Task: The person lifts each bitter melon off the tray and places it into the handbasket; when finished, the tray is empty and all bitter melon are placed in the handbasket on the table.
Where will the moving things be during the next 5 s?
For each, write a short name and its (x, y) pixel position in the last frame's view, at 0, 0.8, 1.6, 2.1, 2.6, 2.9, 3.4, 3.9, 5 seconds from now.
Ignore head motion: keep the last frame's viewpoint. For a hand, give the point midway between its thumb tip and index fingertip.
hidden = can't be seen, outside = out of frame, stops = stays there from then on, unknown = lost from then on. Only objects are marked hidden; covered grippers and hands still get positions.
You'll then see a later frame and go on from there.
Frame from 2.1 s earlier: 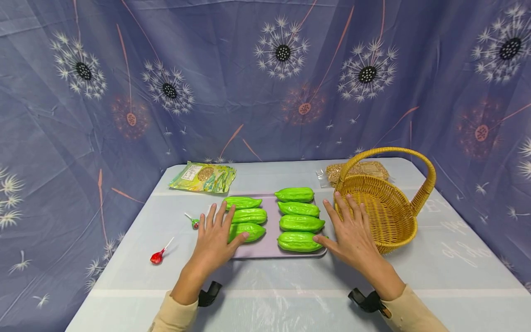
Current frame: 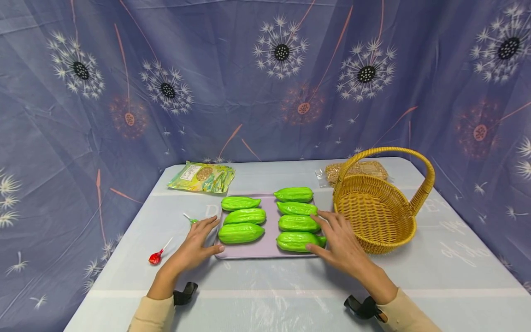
green bitter melon: (299, 242) (299, 242) (299, 241) (300, 240) (303, 237) (309, 228) (321, 221) (338, 216) (365, 220)
right hand: (310, 233) (307, 240) (304, 243) (304, 243) (310, 240) (317, 232) (331, 224) (348, 219) (377, 222)

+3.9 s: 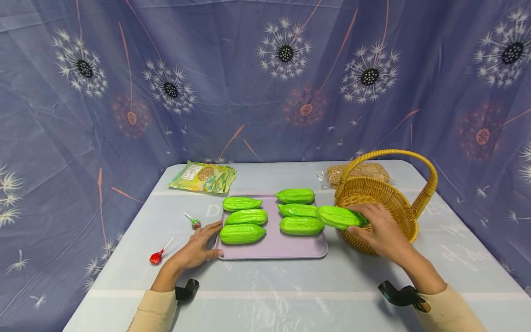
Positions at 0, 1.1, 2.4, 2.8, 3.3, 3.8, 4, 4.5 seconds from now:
green bitter melon: (341, 218) (368, 222) (371, 233) stops
right hand: (351, 221) (379, 224) (379, 236) (380, 235) (380, 235) (377, 236) (376, 236) (373, 226)

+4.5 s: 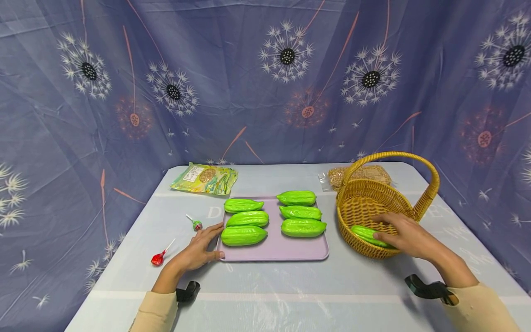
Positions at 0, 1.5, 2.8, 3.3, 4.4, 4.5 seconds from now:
right hand: (375, 228) (337, 227) (310, 230) (307, 230) stops

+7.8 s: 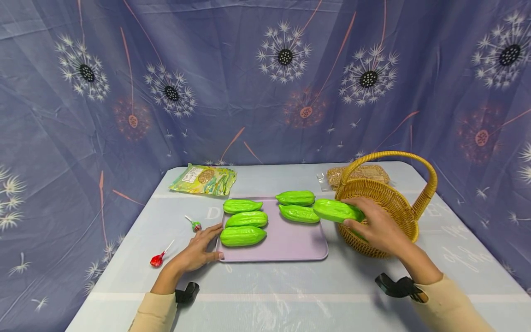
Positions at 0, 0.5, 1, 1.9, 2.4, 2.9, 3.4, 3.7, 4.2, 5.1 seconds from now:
green bitter melon: (338, 211) (348, 209) (359, 208) (367, 208) (363, 212) (361, 214) (361, 217) stops
right hand: (346, 213) (357, 212) (367, 210) (376, 209) (372, 212) (370, 214) (370, 216) (369, 218) stops

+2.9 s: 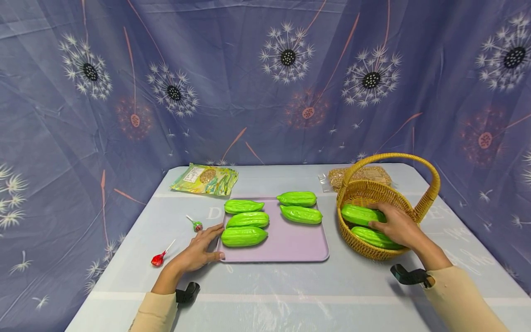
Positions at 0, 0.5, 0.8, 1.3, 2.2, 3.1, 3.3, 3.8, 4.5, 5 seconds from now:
right hand: (372, 216) (372, 218) (371, 219) (369, 220) (367, 220) (366, 215) (362, 215) (351, 218) (328, 222) (312, 222)

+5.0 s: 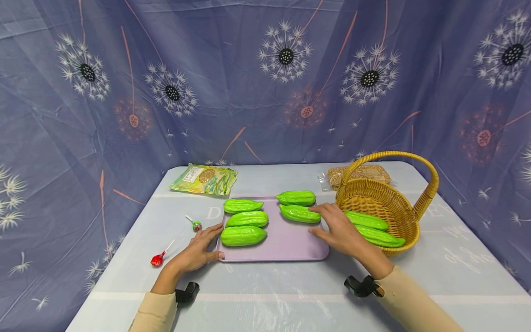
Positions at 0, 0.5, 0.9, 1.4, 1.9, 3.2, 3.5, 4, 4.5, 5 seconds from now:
green bitter melon: (300, 214) (300, 214) (300, 214) (300, 213) (300, 213) (295, 230) (296, 234) (298, 235) (308, 227) (325, 219)
right hand: (310, 221) (303, 219) (302, 215) (301, 215) (300, 215) (300, 231) (299, 235) (302, 236) (314, 229) (333, 221)

